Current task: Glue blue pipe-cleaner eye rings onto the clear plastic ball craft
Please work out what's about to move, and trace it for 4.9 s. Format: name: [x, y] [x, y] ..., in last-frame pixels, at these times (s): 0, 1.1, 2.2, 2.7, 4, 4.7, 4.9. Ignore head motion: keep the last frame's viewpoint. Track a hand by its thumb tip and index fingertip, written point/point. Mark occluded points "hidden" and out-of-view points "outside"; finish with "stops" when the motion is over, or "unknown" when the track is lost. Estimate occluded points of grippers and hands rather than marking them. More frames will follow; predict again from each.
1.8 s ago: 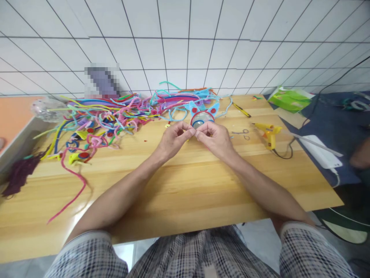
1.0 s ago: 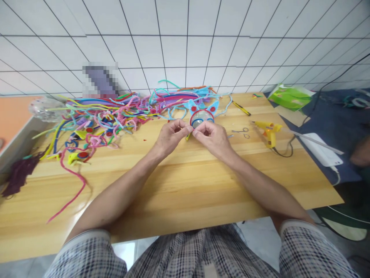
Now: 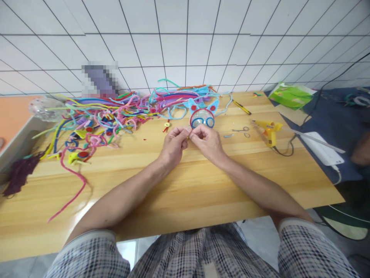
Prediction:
short pink pipe cleaner: [191, 133] [192, 135] [191, 130] [192, 134] [193, 133] [194, 127] [195, 126]
left hand: [195, 125]/[187, 133] [197, 126]/[187, 129] [193, 118]/[189, 131] [197, 123]/[186, 133] [200, 123]/[188, 130] [196, 122]/[192, 130] [199, 127]/[195, 129]
right hand: [188, 132]/[194, 138] [190, 134]/[195, 138] [188, 133]/[195, 138] [185, 131]/[194, 138] [186, 130]/[195, 136] [189, 129]/[196, 132] [192, 129]/[199, 131]

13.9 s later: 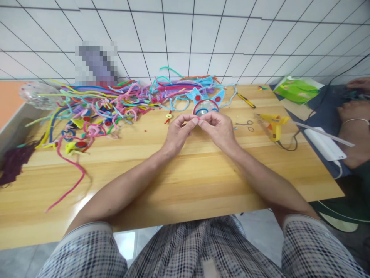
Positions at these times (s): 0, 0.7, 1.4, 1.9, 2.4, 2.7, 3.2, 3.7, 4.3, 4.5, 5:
short pink pipe cleaner: [199, 119] [196, 119] [197, 120] [197, 119] [198, 119] [196, 121] [200, 120] [201, 119] [206, 129] [206, 128] [206, 133]
left hand: [203, 116]/[195, 121] [199, 113]/[193, 121] [202, 117]/[193, 122] [201, 114]/[193, 121] [203, 114]/[193, 121] [199, 113]/[193, 122] [203, 116]/[198, 121] [204, 118]/[200, 122] [207, 126]/[202, 130] [208, 128]/[203, 132] [209, 131]/[204, 135]
right hand: [193, 120]/[198, 124] [193, 120]/[198, 119] [193, 119]/[199, 120] [196, 117]/[197, 119] [196, 114]/[199, 120] [194, 118]/[198, 121] [198, 115]/[201, 120] [196, 115]/[202, 119] [205, 126]/[206, 126] [206, 128]/[205, 129] [205, 133]/[206, 136]

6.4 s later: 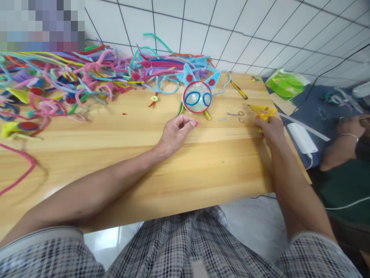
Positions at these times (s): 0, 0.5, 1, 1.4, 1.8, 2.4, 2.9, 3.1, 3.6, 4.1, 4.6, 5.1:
yellow hot glue gun: [264, 113] [219, 122] [216, 127] [215, 128] [215, 127] [215, 127] [214, 128] [215, 127] [212, 129] stops
right hand: [253, 117]/[258, 121] [216, 133]/[212, 125] [211, 139]/[206, 132] stops

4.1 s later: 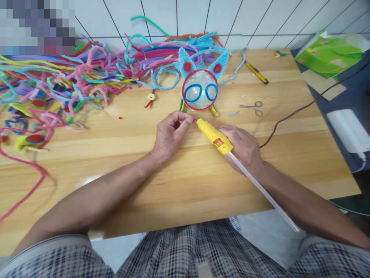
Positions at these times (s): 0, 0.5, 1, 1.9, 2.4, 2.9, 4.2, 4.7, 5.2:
yellow hot glue gun: [215, 137] [215, 136] [214, 136] [216, 135] [216, 136] [218, 134] [217, 135] [220, 132] [295, 93]
right hand: [217, 141]/[212, 131] [216, 139]/[210, 131] [216, 140]/[211, 132] [217, 139]/[212, 130] [216, 140]/[210, 130] [218, 138]/[211, 129] [219, 139]/[211, 130] [219, 137]/[215, 129] [281, 97]/[283, 103]

